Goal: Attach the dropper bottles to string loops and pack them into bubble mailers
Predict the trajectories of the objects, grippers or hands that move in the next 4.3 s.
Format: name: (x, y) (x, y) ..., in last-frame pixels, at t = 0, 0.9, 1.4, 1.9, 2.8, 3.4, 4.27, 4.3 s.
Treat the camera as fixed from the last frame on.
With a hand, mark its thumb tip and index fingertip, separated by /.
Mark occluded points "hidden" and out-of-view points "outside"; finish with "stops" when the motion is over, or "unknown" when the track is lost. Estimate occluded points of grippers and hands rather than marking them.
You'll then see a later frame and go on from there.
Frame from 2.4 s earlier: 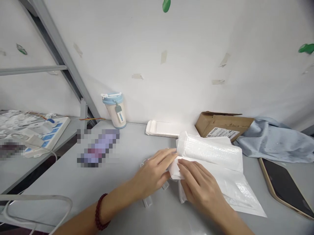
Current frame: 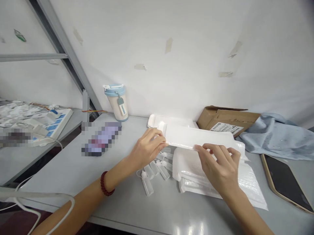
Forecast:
white bubble mailer: (199, 138) (206, 153) (208, 151) (205, 154) (205, 155) (204, 155) (209, 151) (209, 151)
left hand: (162, 142)/(165, 143) (170, 147)/(169, 149) (168, 139)/(174, 137) (169, 147)/(169, 136) (170, 146)/(168, 150) (170, 145)/(168, 149) (160, 150)/(162, 149) (160, 150)/(162, 149)
right hand: (205, 150)/(195, 146) (184, 160)/(189, 139) (193, 159)/(188, 148) (183, 161)/(184, 142) (183, 162)/(188, 142) (186, 160)/(190, 139) (195, 152)/(195, 140) (194, 153)/(195, 140)

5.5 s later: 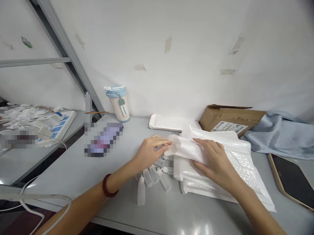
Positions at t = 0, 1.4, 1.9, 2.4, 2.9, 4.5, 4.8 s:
white bubble mailer: (209, 154) (208, 154) (208, 155) (208, 155) (209, 156) (193, 147) (197, 148)
clear dropper bottle with loop: (154, 174) (160, 142) (174, 147) (176, 146) hidden hidden hidden
left hand: (169, 146)/(174, 145) (164, 143)/(164, 142) (172, 149)/(176, 147) (170, 145)/(170, 143) (171, 145)/(168, 146) unknown
right hand: (194, 158)/(193, 141) (195, 158)/(193, 142) (196, 159)/(193, 143) (198, 158)/(196, 141) (196, 161)/(193, 143) (200, 159)/(184, 142) (198, 160)/(182, 150)

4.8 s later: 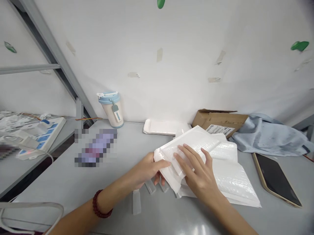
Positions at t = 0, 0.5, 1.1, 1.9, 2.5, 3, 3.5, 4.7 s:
white bubble mailer: (189, 153) (192, 159) (197, 153) (238, 145) (227, 166) stops
white bubble mailer: (166, 127) (166, 127) (166, 127) (166, 127) (166, 127) (168, 127) (166, 123) (204, 167)
left hand: (170, 162)/(170, 169) (167, 150)/(166, 166) (169, 156)/(170, 163) (178, 150)/(182, 153) (185, 151)/(177, 157) (164, 131)/(163, 135) (161, 126)/(160, 129) (173, 159)/(170, 169)
right hand: (190, 165)/(175, 156) (189, 168)/(175, 160) (188, 163)/(175, 159) (194, 157)/(195, 152) (189, 157)/(186, 151) (193, 157)/(191, 156) (191, 157)/(189, 155) (183, 173)/(175, 150)

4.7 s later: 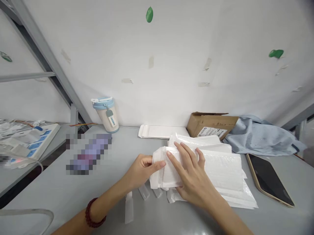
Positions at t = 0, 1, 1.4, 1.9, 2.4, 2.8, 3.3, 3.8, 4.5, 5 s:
white bubble mailer: (196, 169) (194, 161) (193, 160) (194, 159) (196, 165) (212, 180) (207, 174) (194, 161) (202, 159) (210, 145)
clear dropper bottle with loop: (129, 209) (133, 192) hidden hidden hidden hidden hidden hidden hidden hidden
clear dropper bottle with loop: (144, 192) (144, 192) (144, 192) (143, 194) (156, 158) hidden hidden hidden hidden hidden
left hand: (165, 162)/(163, 173) (130, 194)/(131, 192) (158, 149)/(165, 135) (137, 193)/(143, 196) (153, 158)/(158, 156) (169, 161)/(173, 163) (174, 165)/(175, 167) (170, 156)/(167, 156) (160, 154)/(167, 142) (177, 150)/(180, 150)
right hand: (177, 176)/(167, 153) (176, 164)/(178, 142) (178, 164)/(181, 142) (180, 159)/(187, 139) (179, 164)/(181, 145) (178, 168)/(174, 148) (177, 170)/(175, 148) (181, 165)/(172, 148) (189, 160)/(176, 150) (195, 164)/(191, 155)

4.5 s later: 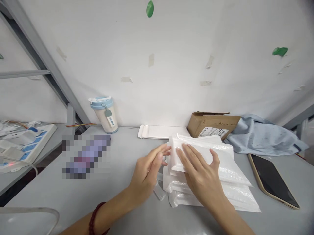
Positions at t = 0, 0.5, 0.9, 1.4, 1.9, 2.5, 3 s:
white bubble mailer: (206, 161) (215, 146) (206, 156) (207, 156) (207, 156) (207, 156) hidden
white bubble mailer: (162, 132) (162, 132) (162, 132) (165, 131) (174, 131) (195, 149) (199, 169)
left hand: (162, 156)/(169, 143) (180, 151)/(182, 151) (167, 135)/(164, 140) (156, 135)/(156, 139) (159, 140)/(161, 141) (150, 139)/(156, 140) (167, 162)/(165, 165)
right hand: (192, 162)/(178, 151) (199, 166)/(196, 157) (186, 161)/(188, 146) (184, 162)/(189, 150) (187, 159)/(193, 146) (196, 163)/(180, 152) (181, 175)/(177, 153)

